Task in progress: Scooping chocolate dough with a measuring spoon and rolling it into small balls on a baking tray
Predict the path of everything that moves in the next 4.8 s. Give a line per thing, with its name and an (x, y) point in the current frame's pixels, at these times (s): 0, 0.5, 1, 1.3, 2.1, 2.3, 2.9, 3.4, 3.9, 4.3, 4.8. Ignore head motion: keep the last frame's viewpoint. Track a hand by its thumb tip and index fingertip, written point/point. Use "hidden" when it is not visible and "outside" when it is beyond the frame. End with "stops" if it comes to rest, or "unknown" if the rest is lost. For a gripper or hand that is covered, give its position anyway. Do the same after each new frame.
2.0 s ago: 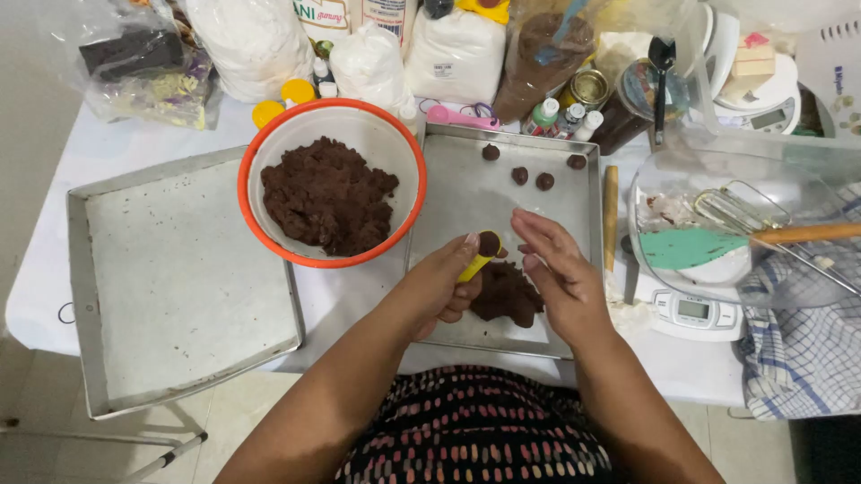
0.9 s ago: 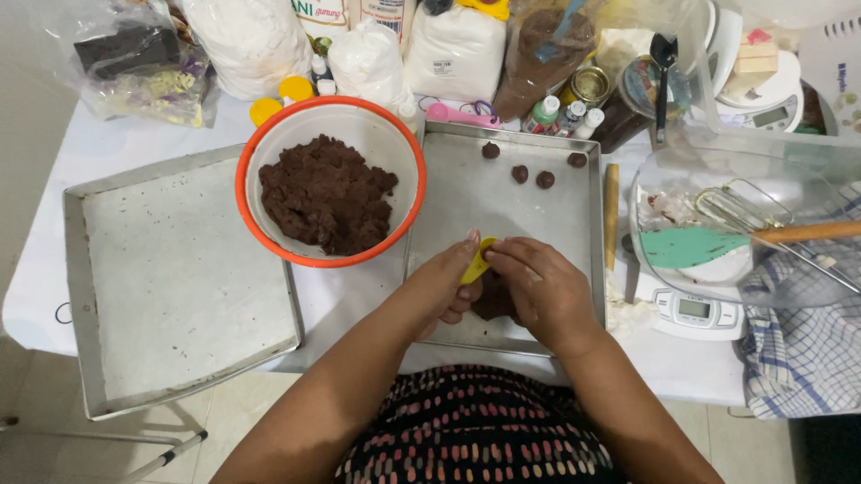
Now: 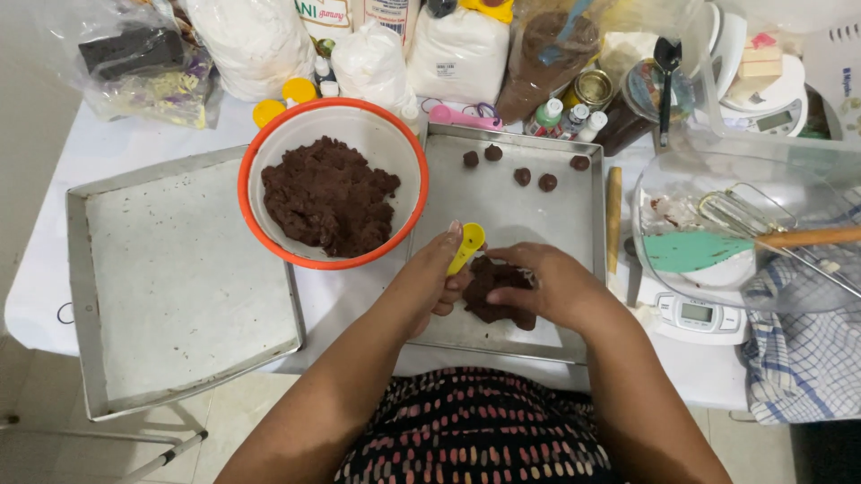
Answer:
yellow measuring spoon: (467, 246) (467, 247) (487, 259) (487, 278) (484, 269) (483, 270) (484, 265) (479, 266) (480, 267) (477, 264) (489, 281)
chocolate dough ball: hidden (535, 260) (512, 256) (501, 260) (495, 247) (491, 248) (495, 244) (490, 244) (492, 248) (486, 241) (503, 264)
left hand: (460, 221)/(477, 237) (462, 223)/(478, 237) (487, 239)/(494, 250) (491, 249)/(496, 251) (488, 239)/(493, 241) (487, 240)/(491, 241) (491, 232)/(494, 236) (480, 235)/(492, 238) (475, 229)/(491, 261) (478, 231)/(488, 233) (493, 248)/(501, 251)
right hand: (486, 294)/(487, 254) (508, 269)/(510, 254) (513, 262)/(504, 234) (505, 258)/(500, 251) (515, 262)/(499, 235) (522, 267)/(494, 239) (528, 263)/(501, 225) (524, 265)/(484, 238) (519, 246)/(499, 232) (521, 274)/(491, 226) (498, 266)/(498, 250)

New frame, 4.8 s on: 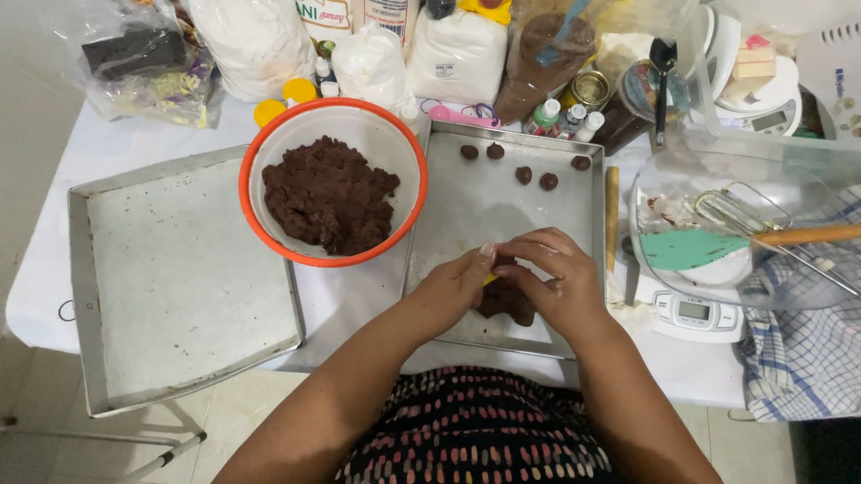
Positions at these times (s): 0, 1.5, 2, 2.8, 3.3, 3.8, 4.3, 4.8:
yellow measuring spoon: (488, 278) (468, 244) (453, 230) (478, 268) (486, 240) (471, 247) (479, 259) (476, 259)
chocolate dough ball: (502, 261) (551, 195) stops
chocolate dough ball: hidden hidden (538, 229) (497, 248) (498, 247) (479, 230) (490, 236) (484, 237)
left hand: (492, 245)/(500, 249) (459, 217)/(479, 243) (443, 211)/(469, 229) (485, 238)/(488, 287) (494, 244)/(501, 252) (462, 216)/(488, 239) (478, 232)/(493, 237) (475, 229)/(490, 234)
right hand: (496, 262)/(497, 247) (496, 278)/(492, 260) (541, 246)/(543, 210) (495, 261)/(492, 226) (498, 263)/(501, 241) (503, 288)/(500, 280) (521, 274)/(483, 230) (527, 272)/(491, 225)

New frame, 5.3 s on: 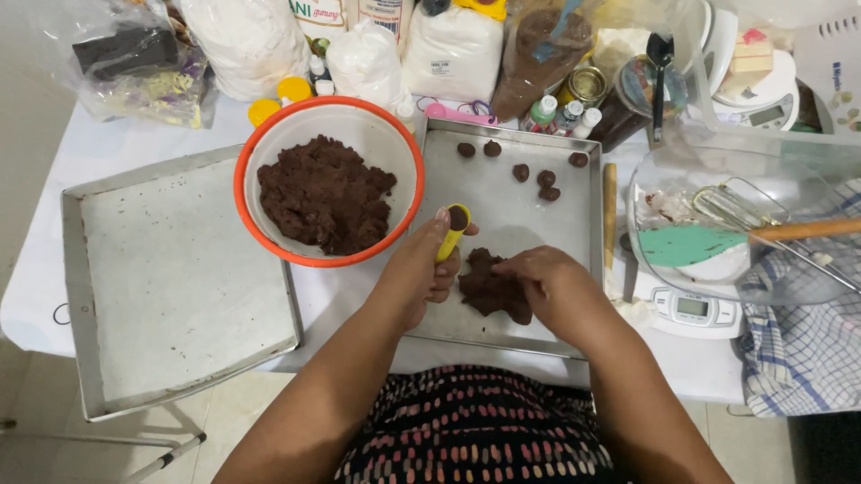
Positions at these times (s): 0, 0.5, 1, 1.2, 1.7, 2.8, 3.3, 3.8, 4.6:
yellow measuring spoon: (451, 237) (460, 250) (482, 270) (476, 265) (477, 264) (476, 261) (474, 251) (471, 240) (482, 245)
chocolate dough ball: (457, 218) (468, 231) (492, 248) (492, 241) (484, 243) (489, 249) (537, 246) (475, 162) (475, 162)
left hand: (446, 211)/(474, 229) (455, 217)/(474, 239) (487, 237)/(500, 250) (477, 225)/(494, 261) (481, 234)/(492, 237) (477, 232)/(489, 261) (471, 226)/(487, 252) (465, 221)/(480, 238) (476, 233)/(489, 247)
right hand: (514, 276)/(498, 269) (516, 279)/(497, 273) (501, 251)/(499, 245) (517, 259)/(484, 236) (526, 256)/(486, 227) (504, 255)/(486, 245) (516, 259)/(518, 235) (486, 271)/(487, 238) (517, 267)/(524, 219)

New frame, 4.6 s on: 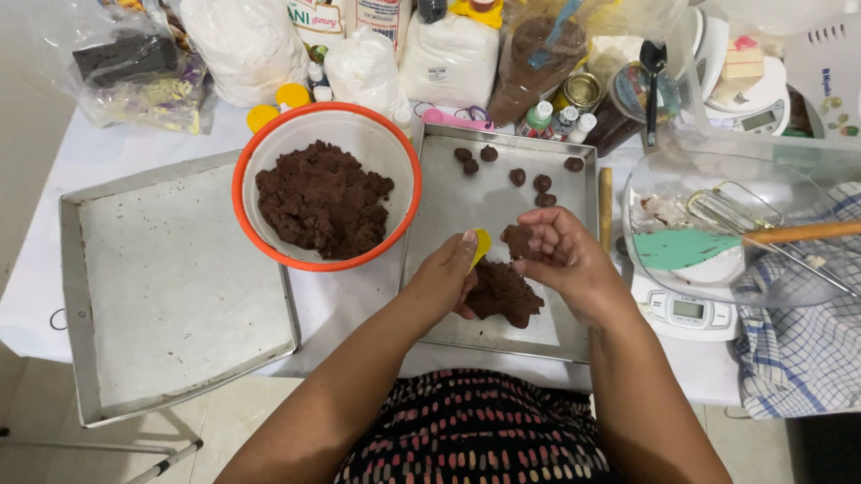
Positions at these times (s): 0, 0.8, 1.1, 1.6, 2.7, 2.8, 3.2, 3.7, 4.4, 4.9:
yellow measuring spoon: (479, 247) (479, 267) (467, 262) (475, 265) (474, 275) (475, 275) (470, 265) (478, 262) (478, 270) (478, 276)
chocolate dough ball: (518, 241) (493, 246) (478, 239) (485, 244) hidden hidden (482, 243) (483, 246) hidden hidden
left hand: (472, 236)/(485, 250) (482, 242)/(486, 246) (467, 229)/(483, 242) (477, 235)/(481, 240) (474, 231)/(492, 253) (481, 232)/(496, 257) (472, 226)/(485, 248) (476, 238)/(481, 236) (511, 257)/(510, 270) (478, 235)/(493, 272)
right hand: (514, 269)/(520, 221) (504, 250)/(503, 235) (519, 259)/(510, 247) (515, 251)/(500, 220) (475, 260)/(473, 245) (475, 256)/(476, 249) (479, 266)/(470, 238) (494, 264)/(481, 227) (483, 279)/(486, 255) (497, 263)/(482, 254)

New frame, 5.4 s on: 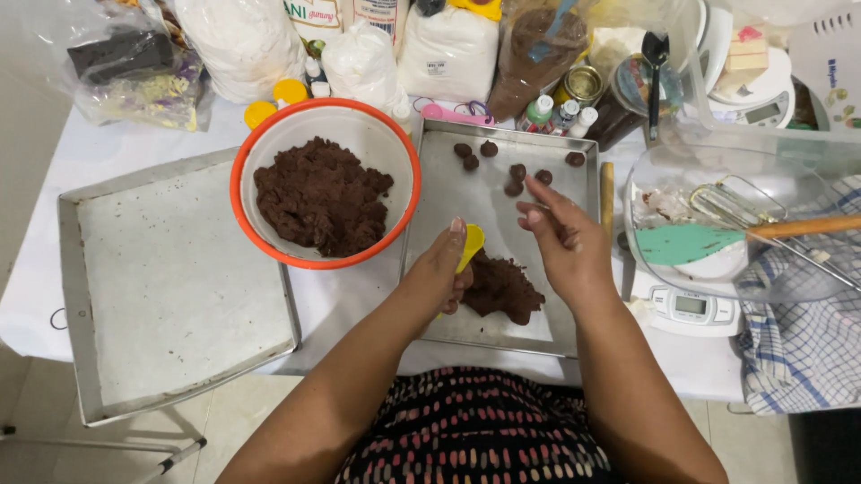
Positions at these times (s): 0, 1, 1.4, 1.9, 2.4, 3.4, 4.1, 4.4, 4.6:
yellow measuring spoon: (471, 245) (470, 239) (484, 272) (482, 255) (466, 257) (468, 239) (472, 264) stops
chocolate dough ball: (514, 187) (499, 169) stops
chocolate dough ball: hidden (509, 228) (498, 252) (495, 247) (477, 237) (473, 232) (479, 237) (482, 240) (483, 244)
left hand: (462, 221)/(480, 242) (459, 220)/(476, 242) (486, 233)/(479, 247) (486, 240)/(497, 244) (453, 221)/(483, 233) (473, 227)/(493, 242) (467, 223)/(494, 254) (462, 217)/(491, 241) (462, 222)/(489, 249)
right hand: (534, 210)/(527, 181) (519, 245)/(512, 212) (495, 258)/(489, 236) (496, 258)/(489, 239) (499, 275)/(491, 265) (496, 279)/(492, 272) (513, 265)/(476, 228) (519, 258)/(494, 219) (526, 252)/(496, 215)

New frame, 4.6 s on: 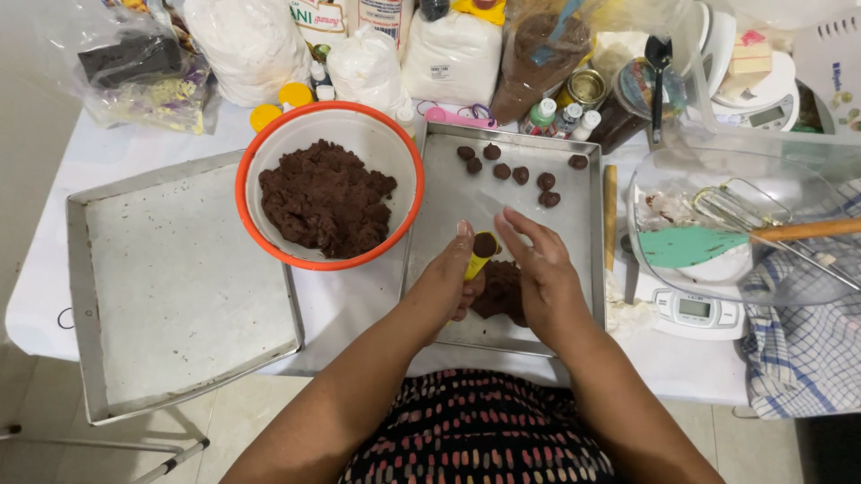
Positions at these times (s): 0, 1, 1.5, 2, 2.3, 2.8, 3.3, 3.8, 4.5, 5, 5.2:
yellow measuring spoon: (476, 263) (483, 274) (469, 246) (467, 242) (467, 240) (484, 258) (487, 268) (473, 258) stops
chocolate dough ball: (484, 245) (502, 247) (511, 248) (488, 176) stops
chocolate dough ball: hidden hidden hidden hidden hidden (508, 251) (489, 245) (481, 236) (490, 239) stops
left hand: (464, 223)/(491, 251) (474, 233)/(495, 282) (456, 224)/(485, 246) (454, 219)/(481, 245) (454, 218)/(483, 242) (483, 231)/(489, 247) (485, 243)/(497, 248) (466, 230)/(482, 235) (479, 226)/(492, 236) (464, 226)/(490, 240) (467, 230)/(488, 231)
right hand: (528, 253)/(498, 217) (491, 261)/(486, 244) (523, 237)/(510, 232) (479, 308)/(474, 267) (490, 285)/(484, 276) (508, 267)/(503, 233) (503, 252)/(495, 250) (499, 279)/(493, 270) (496, 254)/(504, 229) (513, 242)/(511, 226) (496, 262)/(479, 239)

